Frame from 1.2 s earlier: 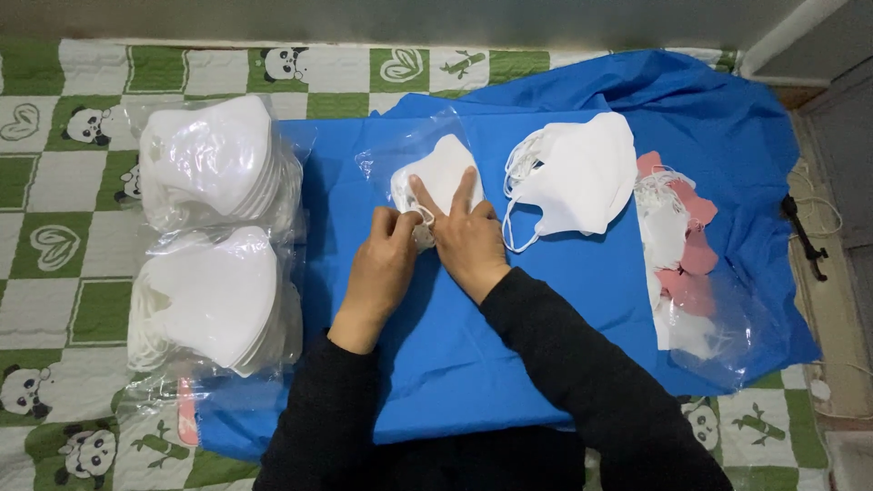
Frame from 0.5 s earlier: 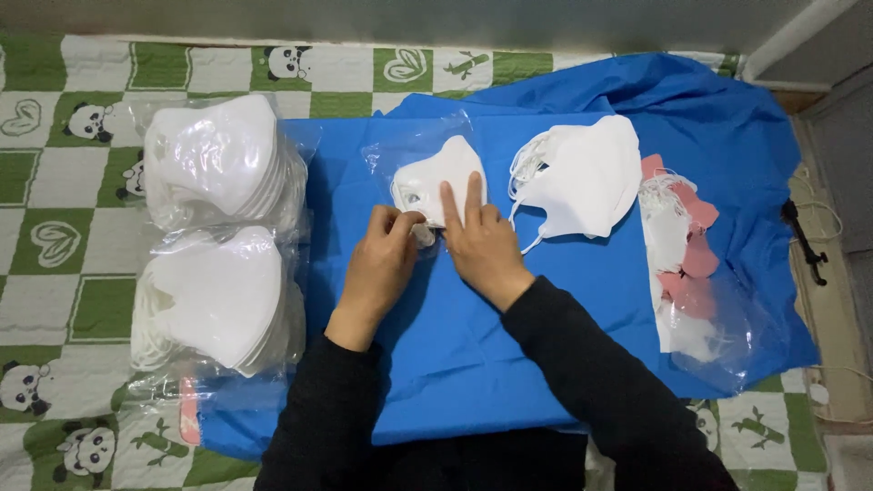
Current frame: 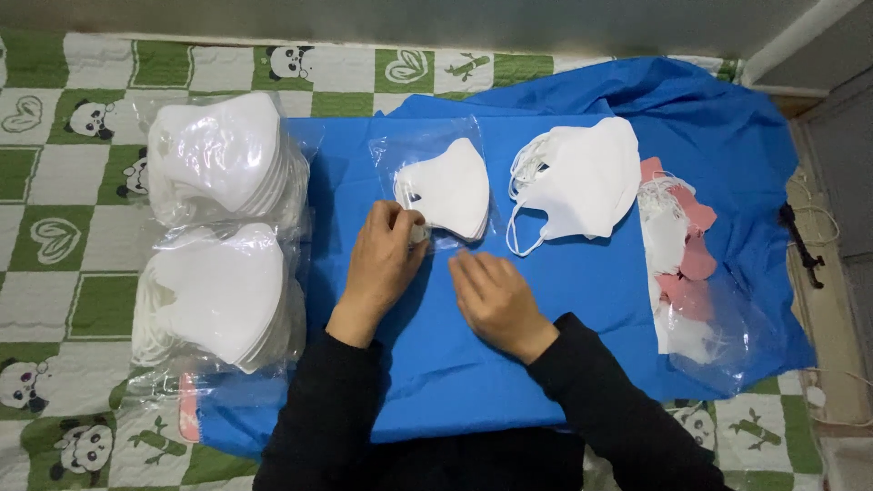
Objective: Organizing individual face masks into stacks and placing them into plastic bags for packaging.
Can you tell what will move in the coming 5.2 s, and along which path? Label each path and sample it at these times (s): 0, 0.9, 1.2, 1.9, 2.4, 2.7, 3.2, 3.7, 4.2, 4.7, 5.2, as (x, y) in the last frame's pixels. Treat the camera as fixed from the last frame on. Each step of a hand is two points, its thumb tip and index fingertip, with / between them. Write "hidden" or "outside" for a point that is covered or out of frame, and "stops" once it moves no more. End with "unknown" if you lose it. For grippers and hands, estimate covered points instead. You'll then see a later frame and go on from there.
clear plastic bag of white masks: (435, 188) (438, 208) (437, 210) (438, 213) (439, 214) (440, 213) (440, 214) (442, 216) (448, 223) stops
left hand: (422, 245)/(417, 223) (456, 239)/(445, 212) (434, 244)/(433, 242) (421, 248)/(443, 243) (447, 277)/(438, 268) (447, 282)/(442, 276) (451, 283)/(446, 280) (453, 290)/(448, 289) (433, 307)/(440, 275) (426, 264)/(419, 264) (419, 252)/(403, 252)
right hand: (456, 273)/(446, 254) (432, 326)/(433, 290) (437, 320)/(435, 285) (500, 265)/(508, 256) (502, 262)/(507, 265) (502, 262)/(508, 265) (502, 264)/(508, 265) (497, 272)/(496, 256) (496, 288)/(495, 289) (505, 256)/(502, 261) (501, 251)/(499, 254)

